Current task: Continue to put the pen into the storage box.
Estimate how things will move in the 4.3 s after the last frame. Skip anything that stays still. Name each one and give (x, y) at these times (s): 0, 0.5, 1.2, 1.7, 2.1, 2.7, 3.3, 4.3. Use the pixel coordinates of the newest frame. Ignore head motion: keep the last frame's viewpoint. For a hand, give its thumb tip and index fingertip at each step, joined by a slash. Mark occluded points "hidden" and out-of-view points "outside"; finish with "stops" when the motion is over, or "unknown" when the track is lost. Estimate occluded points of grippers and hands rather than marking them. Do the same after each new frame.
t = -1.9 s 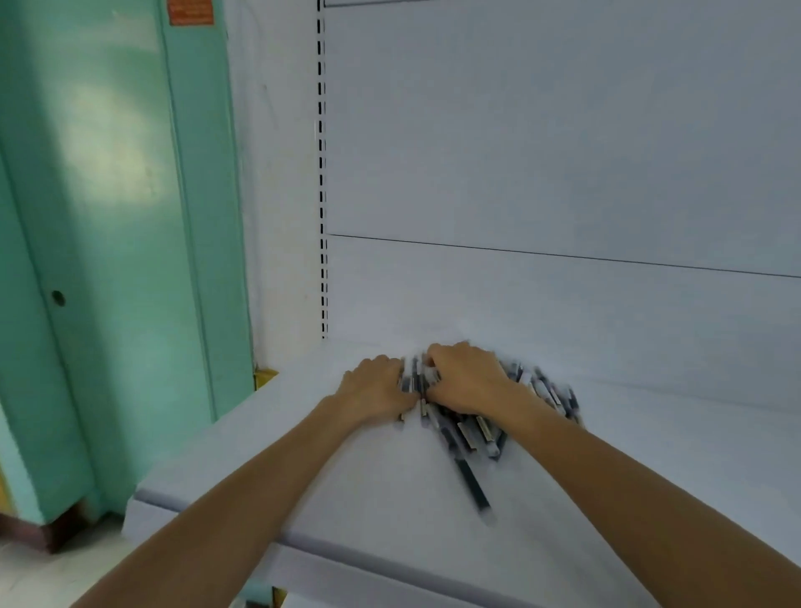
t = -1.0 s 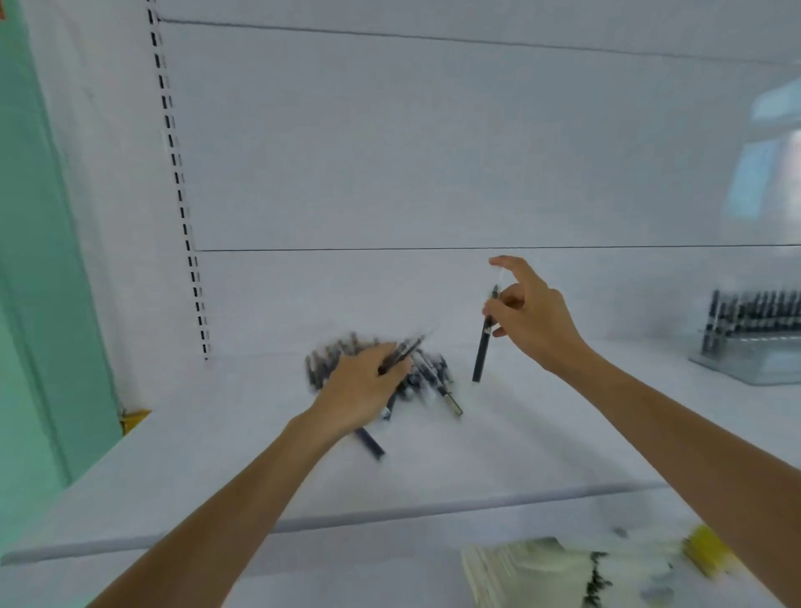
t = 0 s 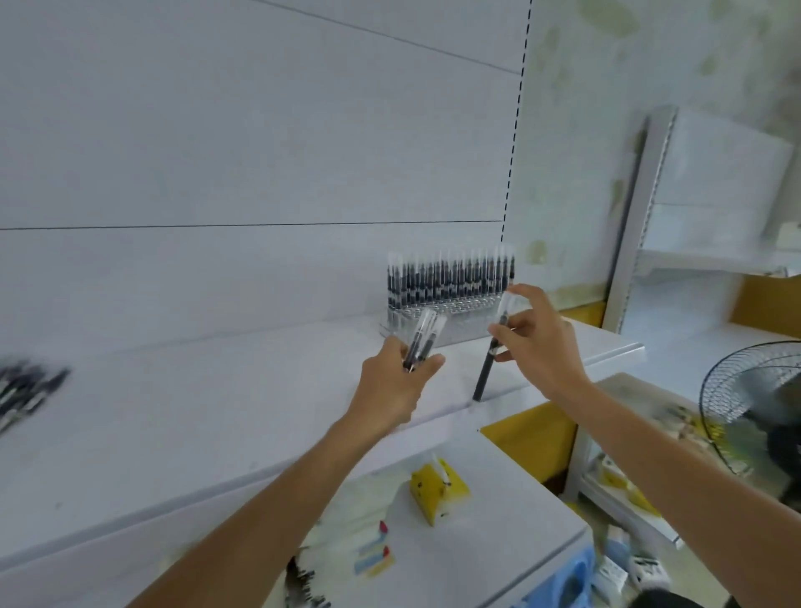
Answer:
black pen with clear cap: (492, 347) (448, 283) (428, 257) (421, 274) (418, 288) stops
black pen with clear cap: (428, 342) (390, 314) (374, 311) (374, 311) (381, 293) (437, 262) (413, 285) (425, 287)
black pen with clear cap: (416, 342) (382, 312) (376, 308) (378, 309) (385, 293) (421, 302) (397, 300) (456, 262)
left hand: (440, 350)/(415, 362) (400, 323)/(388, 331) (390, 310)/(390, 321) (387, 312)/(393, 321) (397, 299)/(409, 307) (431, 309)/(438, 320) (396, 310)/(411, 322) (459, 325)/(460, 327)
right hand: (492, 321)/(504, 283) (451, 264)/(466, 236) (419, 246)/(418, 213) (412, 262)/(408, 231) (420, 261)/(415, 232) (449, 246)/(453, 224) (418, 271)/(412, 241) (459, 240)/(465, 212)

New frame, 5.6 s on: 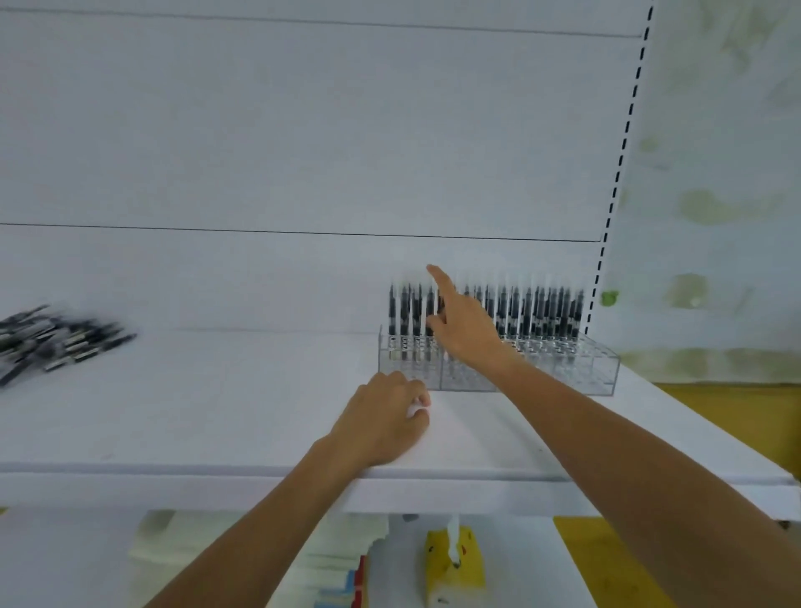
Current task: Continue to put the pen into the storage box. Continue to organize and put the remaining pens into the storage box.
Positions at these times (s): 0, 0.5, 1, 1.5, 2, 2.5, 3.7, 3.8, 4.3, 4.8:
black pen with clear cap: hidden hidden hidden hidden hidden hidden (56, 304) (117, 319) (451, 447) (491, 318)
black pen with clear cap: hidden hidden hidden hidden hidden hidden outside (26, 321) (308, 399) (405, 327)
black pen with clear cap: hidden outside outside outside outside outside outside (34, 321) (304, 395) (395, 329)
left hand: (424, 400)/(430, 395) (119, 355)/(129, 352) outside outside outside outside outside (24, 331)/(1, 348) (311, 415)/(268, 437) (409, 347)/(380, 357)
right hand: (436, 313)/(431, 261) (224, 268)/(219, 249) outside outside outside outside/(1, 319) (59, 295)/(73, 287) (114, 310)/(142, 282) (442, 426)/(494, 325) (497, 306)/(519, 251)

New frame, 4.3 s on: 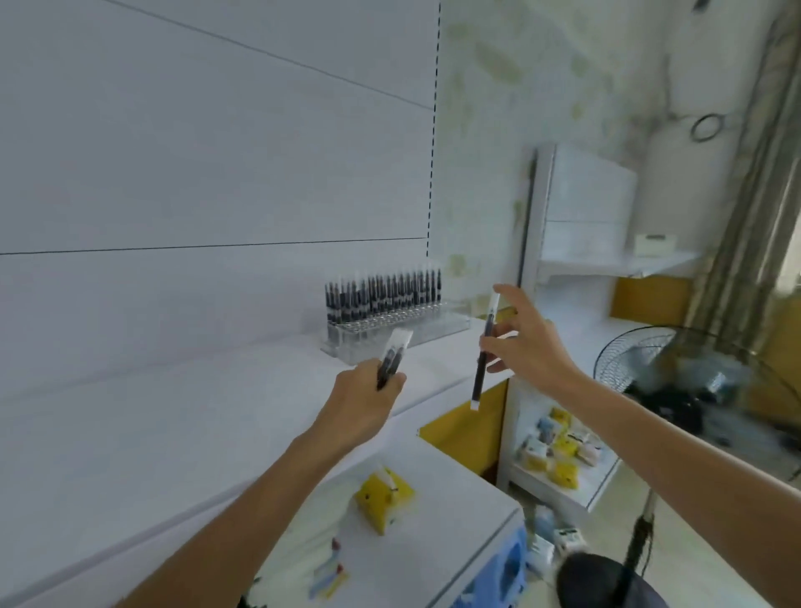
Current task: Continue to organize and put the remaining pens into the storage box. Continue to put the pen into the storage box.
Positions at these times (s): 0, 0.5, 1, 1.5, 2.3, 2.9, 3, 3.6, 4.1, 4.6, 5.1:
black pen with clear cap: (484, 351) (436, 290) (384, 274) (386, 297) (386, 297) (386, 297) hidden hidden hidden hidden hidden
black pen with clear cap: (396, 359) (397, 305) (365, 309) (387, 302) (399, 270) (395, 295) hidden hidden hidden hidden hidden
black pen with clear cap: (388, 359) (387, 309) (349, 315) (372, 309) (373, 326) (372, 315) (377, 306) (405, 267) (395, 298) hidden hidden
left hand: (402, 367)/(385, 390) (402, 319)/(391, 329) (363, 319)/(358, 333) (382, 310)/(382, 328) (382, 326)/(378, 343) (380, 319)/(377, 331) (384, 309)/(385, 319) (428, 359)/(418, 349) (427, 358)/(417, 349) (287, 390)/(286, 384) outside
right hand: (480, 341)/(488, 284) (437, 282)/(443, 247) (379, 270)/(382, 236) (386, 282)/(379, 256) (394, 256)/(393, 231) (387, 276)/(383, 250) (389, 280)/(381, 262) (404, 253)/(404, 227) (389, 289)/(382, 262) (304, 294)/(291, 249) outside

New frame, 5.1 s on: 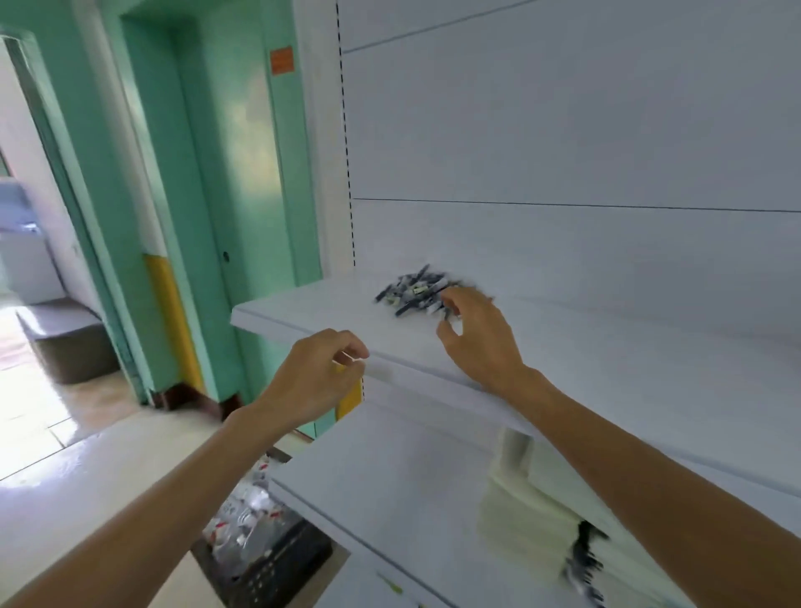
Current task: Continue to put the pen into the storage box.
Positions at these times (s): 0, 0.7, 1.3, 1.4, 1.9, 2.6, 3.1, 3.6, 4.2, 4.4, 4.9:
black pen with clear cap: hidden hidden hidden hidden hidden (420, 228) (730, 342) outside outside outside outside
black pen with clear cap: hidden hidden hidden hidden hidden (354, 257) (612, 315) outside outside outside outside
black pen with clear cap: hidden hidden (377, 269) (367, 269) (379, 280) (352, 256) (612, 317) outside outside outside outside
left hand: (361, 360)/(369, 357) (375, 286)/(377, 291) (381, 268)/(380, 268) (372, 267)/(369, 272) (388, 292)/(378, 287) (355, 261)/(349, 265) (621, 322)/(610, 337) outside outside outside outside
right hand: (443, 316)/(441, 293) (423, 253)/(424, 248) (400, 250)/(400, 247) (399, 257)/(399, 255) (396, 281)/(398, 282) (416, 226)/(424, 227) (714, 338)/(762, 262) outside outside outside outside

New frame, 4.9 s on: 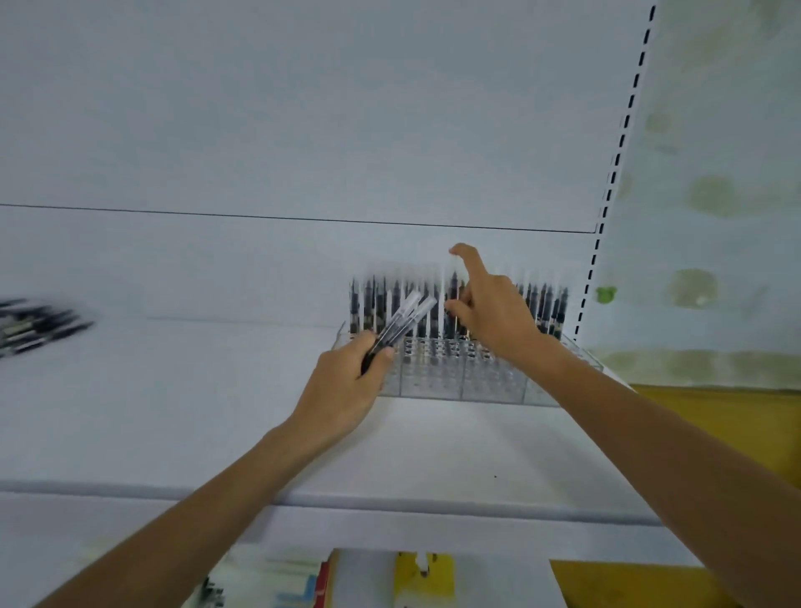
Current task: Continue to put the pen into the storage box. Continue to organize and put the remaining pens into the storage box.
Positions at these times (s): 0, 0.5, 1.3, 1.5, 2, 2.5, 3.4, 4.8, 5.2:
black pen with clear cap: (403, 328) (412, 309) (478, 285) (465, 314) hidden hidden hidden hidden hidden
black pen with clear cap: (389, 331) (403, 312) (412, 336) (413, 340) (432, 324) (512, 280) (491, 314) hidden hidden
left hand: (387, 342)/(377, 365) (413, 317)/(411, 339) (406, 341)/(401, 372) (408, 346)/(404, 374) (431, 331)/(432, 355) (468, 402)/(473, 378) (464, 415)/(472, 405) outside outside
right hand: (449, 300)/(450, 253) (417, 299)/(416, 302) (479, 272)/(487, 223) (463, 311)/(459, 265) (441, 306)/(453, 285) (529, 245)/(538, 213) (488, 299)/(484, 258) outside outside

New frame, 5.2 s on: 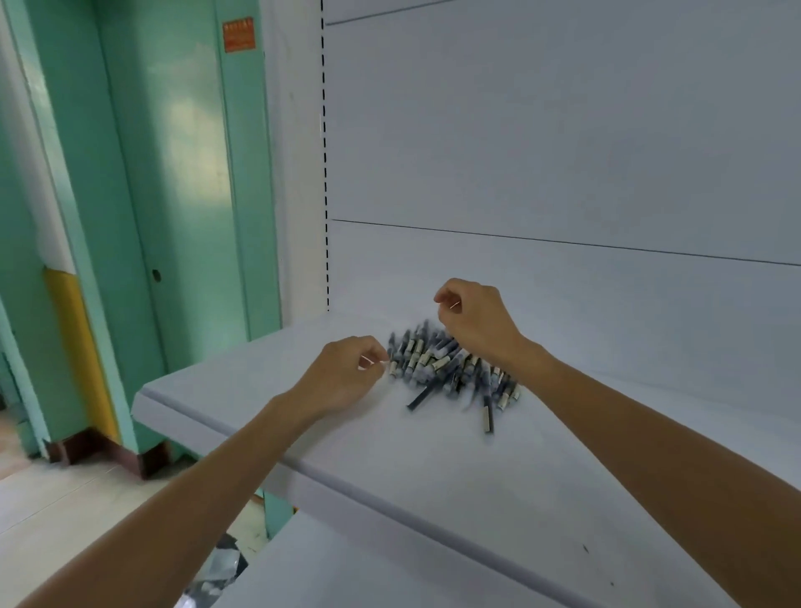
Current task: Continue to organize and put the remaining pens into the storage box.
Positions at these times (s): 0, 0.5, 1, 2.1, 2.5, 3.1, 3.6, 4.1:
black pen with clear cap: hidden hidden (394, 348) outside hidden hidden outside outside
black pen with clear cap: hidden hidden (348, 340) outside hidden outside outside outside
black pen with clear cap: hidden (385, 352) (346, 339) outside hidden outside outside outside
left hand: (381, 361)/(389, 361) (399, 359)/(401, 347) (335, 344)/(337, 339) outside unknown
right hand: (446, 306)/(435, 299) (418, 306)/(410, 302) (396, 329)/(394, 329) outside unknown

